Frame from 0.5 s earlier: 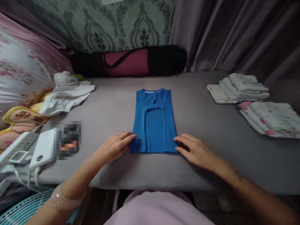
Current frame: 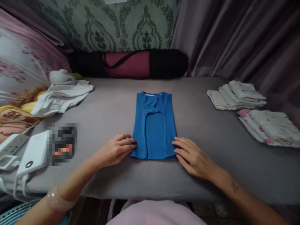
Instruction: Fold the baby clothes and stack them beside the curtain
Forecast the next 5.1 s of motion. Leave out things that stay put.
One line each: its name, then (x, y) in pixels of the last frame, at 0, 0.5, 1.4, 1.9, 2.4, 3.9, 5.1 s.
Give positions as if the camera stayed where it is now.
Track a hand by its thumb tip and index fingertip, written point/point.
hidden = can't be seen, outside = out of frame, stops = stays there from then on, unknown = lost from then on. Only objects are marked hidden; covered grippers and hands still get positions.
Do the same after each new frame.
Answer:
blue baby shirt: (154, 125) (155, 114) (155, 113) (155, 113) (156, 112) (155, 111) (155, 114)
left hand: (131, 151)/(139, 148) (133, 123)/(136, 126) (138, 123)/(136, 120) (136, 125)/(134, 120) (152, 125)/(150, 115) (152, 128)/(151, 115) (134, 130)/(144, 122)
right hand: (180, 155)/(173, 153) (177, 119)/(175, 124) (173, 123)/(174, 116) (173, 124)/(172, 119) (153, 132)/(149, 121) (160, 128)/(158, 116) (174, 131)/(167, 121)

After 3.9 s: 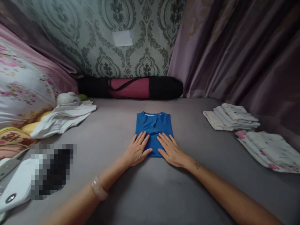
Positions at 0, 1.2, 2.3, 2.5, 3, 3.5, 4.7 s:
blue baby shirt: (154, 133) (154, 135) (155, 142) (156, 137) stops
left hand: (152, 151)/(150, 136) (133, 153)/(143, 144) (137, 143)/(138, 146) (139, 129)/(138, 135) (140, 126)/(139, 128) (142, 126)/(140, 124) (153, 128)/(150, 122)
right hand: (159, 151)/(157, 138) (174, 155)/(166, 144) (176, 140)/(174, 145) (172, 126)/(172, 132) (167, 123)/(170, 125) (173, 122)/(172, 122) (160, 130)/(159, 124)

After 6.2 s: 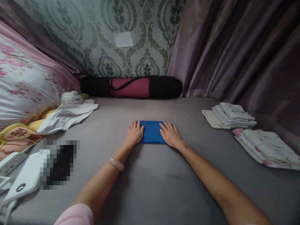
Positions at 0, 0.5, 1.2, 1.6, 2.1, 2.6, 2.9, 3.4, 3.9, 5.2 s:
blue baby shirt: (152, 133) (154, 132) (154, 124) (155, 129) (154, 133) (153, 133) (152, 132) (152, 133) (153, 133) (218, 140)
left hand: (144, 127)/(140, 122) (139, 125)/(137, 124) (139, 117)/(139, 111) (134, 131)/(140, 130) (147, 125)/(150, 119) (149, 128)/(146, 120) (146, 131)/(141, 123) (137, 128)/(134, 128) (142, 129)/(139, 131) (200, 144)/(196, 139)
right hand: (161, 130)/(160, 123) (170, 123)/(171, 127) (172, 121)/(172, 120) (177, 132)/(173, 132) (160, 125)/(157, 119) (157, 127)/(158, 120) (161, 130)/(163, 123) (169, 130)/(171, 128) (164, 132)/(166, 133) (245, 136)/(244, 131)

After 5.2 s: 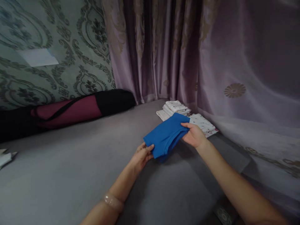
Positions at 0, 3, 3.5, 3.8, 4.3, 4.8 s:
white long-sleeved baby shirt: (6, 159) (6, 159) (6, 159) outside outside outside
left hand: (156, 145)/(154, 141) (63, 169)/(70, 165) outside outside outside outside

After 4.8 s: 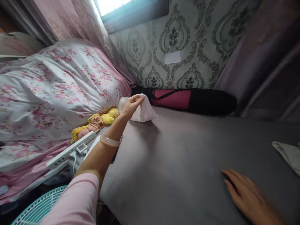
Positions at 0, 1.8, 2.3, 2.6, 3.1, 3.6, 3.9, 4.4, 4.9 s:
white long-sleeved baby shirt: (142, 110) (208, 157) (205, 155) (204, 153) (202, 151) (203, 141) (203, 120) (205, 136) (202, 122)
right hand: (226, 182)/(221, 172) (230, 154)/(224, 143) (224, 150)/(217, 145) (230, 149)/(224, 144) (240, 150)/(231, 143) (259, 129)/(241, 124) (264, 96)/(261, 95) (257, 112)/(254, 115) (252, 113)/(244, 113)

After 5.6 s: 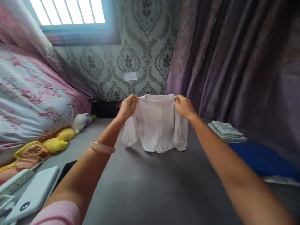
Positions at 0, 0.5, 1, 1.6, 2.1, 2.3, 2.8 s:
white long-sleeved baby shirt: (156, 123) (156, 122) (161, 162) (155, 173) (155, 160) (155, 160) (153, 158)
left hand: (137, 99)/(139, 101) (128, 104)/(128, 98) (127, 117)/(128, 115) (139, 136)/(139, 138) (141, 129)/(140, 131) (140, 130)/(139, 130) (169, 137)/(171, 133)
right hand: (176, 99)/(173, 99) (183, 102)/(182, 95) (182, 115)/(179, 115) (165, 136)/(166, 137) (164, 131)/(165, 131) (168, 127)/(168, 132) (170, 133)/(170, 133)

